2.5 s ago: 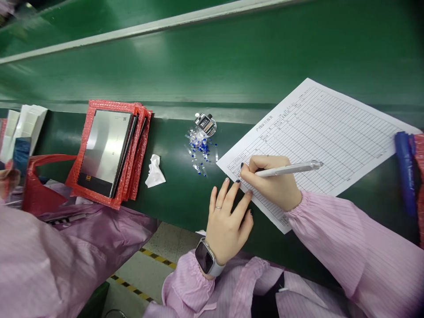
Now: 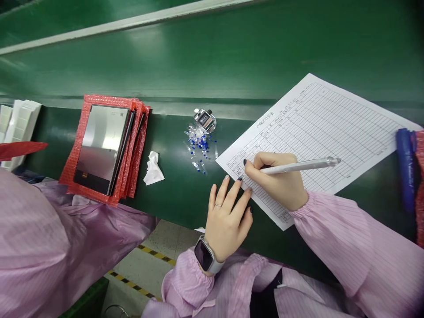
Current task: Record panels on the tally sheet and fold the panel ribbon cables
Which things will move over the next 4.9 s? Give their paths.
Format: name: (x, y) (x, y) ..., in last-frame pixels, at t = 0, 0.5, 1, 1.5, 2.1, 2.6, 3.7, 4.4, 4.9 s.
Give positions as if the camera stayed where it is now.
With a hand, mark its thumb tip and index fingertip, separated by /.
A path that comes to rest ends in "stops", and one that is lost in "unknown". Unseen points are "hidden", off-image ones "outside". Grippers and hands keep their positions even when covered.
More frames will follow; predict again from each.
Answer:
white pen: (291, 167) (290, 162) (288, 162) stops

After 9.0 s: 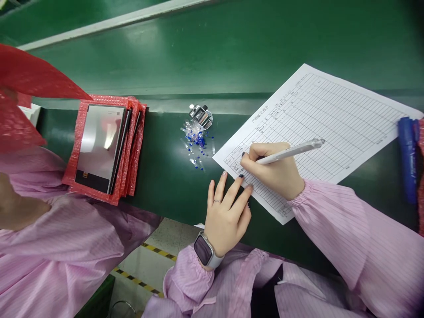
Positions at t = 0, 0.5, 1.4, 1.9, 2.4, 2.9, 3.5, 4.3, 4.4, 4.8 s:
white pen: (284, 155) (290, 149) (316, 142) (311, 143) (299, 146) (273, 146) (263, 152) (261, 153) (262, 153) (269, 156)
right hand: (247, 157)/(263, 168) (248, 157)/(263, 168) (260, 145)/(270, 158) (260, 144)/(270, 158) (241, 147)/(250, 157) (233, 150)/(250, 163) (230, 155)/(245, 168) (232, 155)/(246, 167) (233, 155)/(247, 166) (237, 159)/(252, 171)

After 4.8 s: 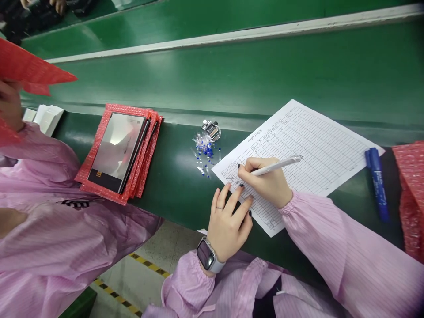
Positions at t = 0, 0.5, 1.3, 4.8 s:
white pen: (270, 168) (265, 169) (317, 186) hidden
left hand: (246, 214)/(253, 199) (245, 213)/(252, 199) (244, 213)/(253, 199) (29, 170)/(83, 154)
right hand: (242, 169)/(255, 180) (241, 170)/(253, 180) (265, 177)/(281, 196) unknown

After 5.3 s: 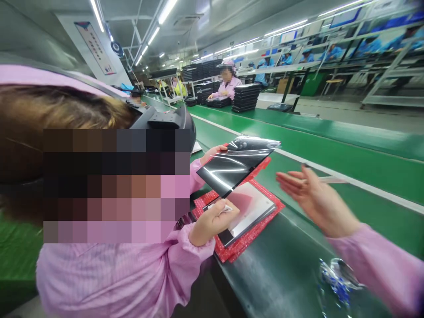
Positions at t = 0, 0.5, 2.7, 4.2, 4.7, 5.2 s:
white pen: (329, 180) (273, 173) hidden hidden hidden hidden
black display panel with red bubble wrap: (237, 163) (232, 159) hidden outside outside outside
right hand: (304, 167)/(294, 177) (253, 160)/(252, 158) outside unknown

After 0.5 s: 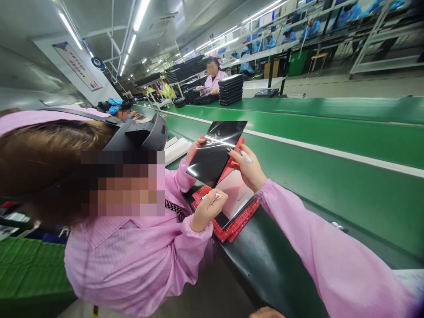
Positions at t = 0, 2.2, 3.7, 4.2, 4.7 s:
white pen: (246, 157) outside outside stops
black display panel with red bubble wrap: (217, 152) hidden outside outside outside
right hand: (228, 149)/(230, 148) outside unknown

